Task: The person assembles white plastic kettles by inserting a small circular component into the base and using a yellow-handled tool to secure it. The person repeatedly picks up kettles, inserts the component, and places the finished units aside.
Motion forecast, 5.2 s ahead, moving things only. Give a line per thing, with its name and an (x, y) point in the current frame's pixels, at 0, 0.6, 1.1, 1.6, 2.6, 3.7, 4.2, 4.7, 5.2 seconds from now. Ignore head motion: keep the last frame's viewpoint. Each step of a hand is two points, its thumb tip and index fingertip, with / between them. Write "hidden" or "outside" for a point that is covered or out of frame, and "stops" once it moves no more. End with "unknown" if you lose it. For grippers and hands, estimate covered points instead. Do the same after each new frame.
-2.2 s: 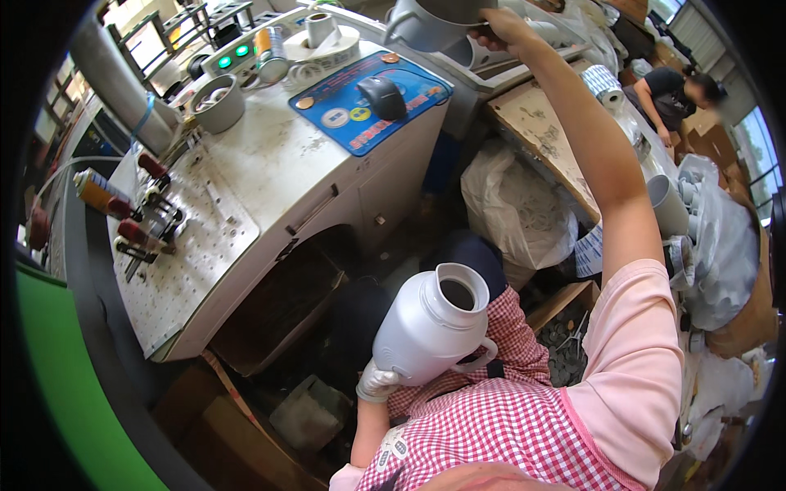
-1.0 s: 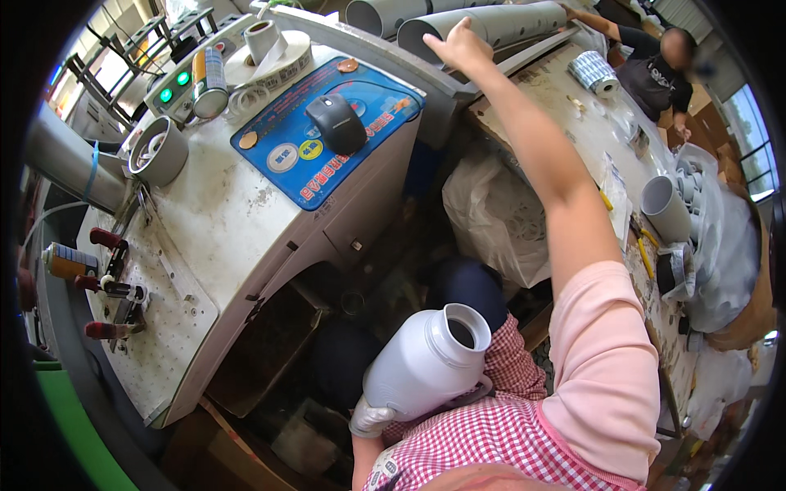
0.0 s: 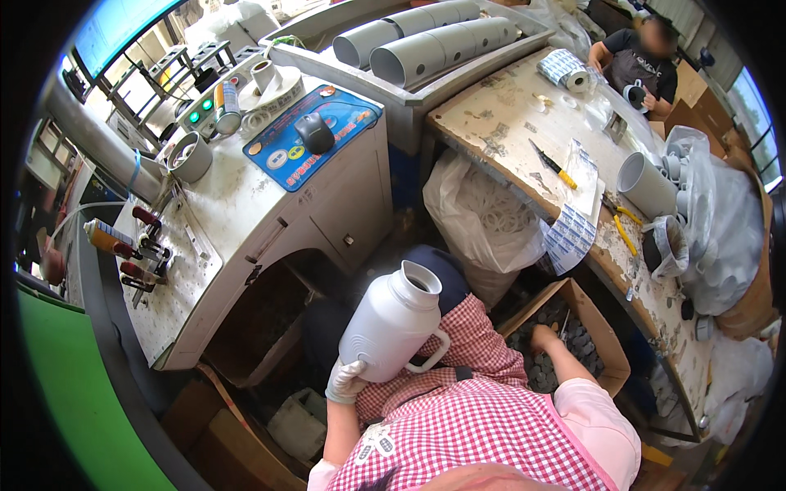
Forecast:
white plastic kettle with handle: (391, 323) (393, 317) (401, 320) (400, 317) (395, 318) (400, 320) (370, 321) (370, 328) (375, 327)
grey plastic kettle shell: (405, 60) (405, 60) (405, 59) (440, 60) (479, 78) (396, 68) hidden hidden hidden
small dark grey disc: hidden (459, 158) hidden hidden hidden (444, 105) (462, 308) (440, 339) (443, 336)
left hand: (362, 365)/(367, 333) (367, 361)/(373, 331) (371, 363)/(380, 335) (369, 361)/(378, 333) (365, 363)/(373, 332) (372, 365)/(379, 335) (366, 355)/(369, 336) (361, 358)/(368, 340) (395, 365)/(376, 338)
right hand: (534, 349)/(535, 343) (468, 155)/(450, 151) (402, 62)/(428, 58) (481, 84)/(480, 48) (519, 109)/(514, 86) (446, 108)/(432, 96) (463, 296)/(450, 291) (438, 328)/(423, 319) (441, 331)/(431, 319)

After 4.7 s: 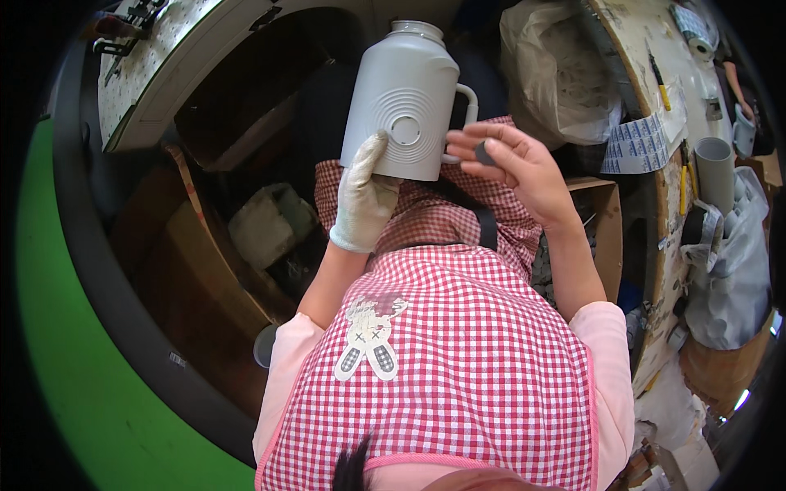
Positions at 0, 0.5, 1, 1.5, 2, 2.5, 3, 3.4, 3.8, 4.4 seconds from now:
white plastic kettle with handle: (400, 104) (408, 105) (405, 109) (410, 113) (410, 113) (406, 113) (392, 109) (387, 102) (381, 105) (383, 86)
small dark grey disc: (485, 153) (487, 154) (485, 160) (454, 164) (436, 157) (426, 151) (398, 145) (391, 133) (375, 133) (362, 106)
left hand: (374, 139)/(390, 121) (415, 163)/(402, 121) (408, 149)/(406, 127) (410, 156)/(409, 133) (413, 161)/(408, 136) (415, 158)/(408, 135) (388, 146)/(381, 120) (371, 149)/(373, 121) (365, 153)/(366, 128) (361, 114)/(361, 93)
right hand: (491, 137)/(471, 122) (490, 145)/(476, 129) (495, 160)/(475, 129) (465, 162)/(457, 145) (439, 150)/(442, 140) (433, 150)/(434, 140) (400, 133)/(441, 123) (393, 127)/(439, 110) (387, 143)/(424, 109) (653, 66)/(653, 66)

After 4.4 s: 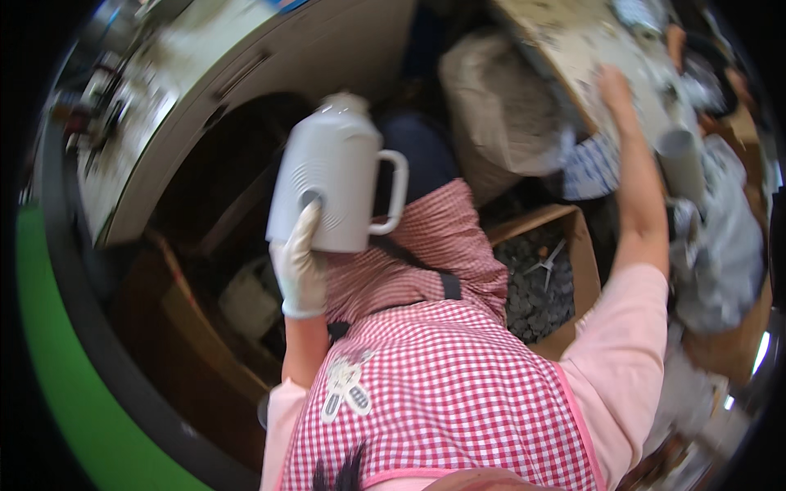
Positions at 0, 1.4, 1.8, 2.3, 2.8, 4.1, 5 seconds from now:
white plastic kettle with handle: (327, 177) (337, 183) (327, 194) hidden (61, 148) hidden hidden
small dark grey disc: (311, 200) (323, 223) (331, 256) hidden hidden hidden hidden
yellow and black handled knife: hidden (440, 178) (435, 163) (565, 103) (606, 87) (606, 87) (599, 59)
white plastic kettle with handle: hidden hidden hidden hidden hidden (211, 320) (284, 244)
left hand: (310, 210)/(310, 185) (313, 232)/(315, 213) (272, 245)/(263, 208) unknown
right hand: (601, 72)/(601, 71) (453, 85)/(441, 84) (433, 85)/(402, 74) (583, 56)/(602, 58) (543, 80)/(541, 69) (351, 160)/(338, 174) (592, 58)/(596, 61)

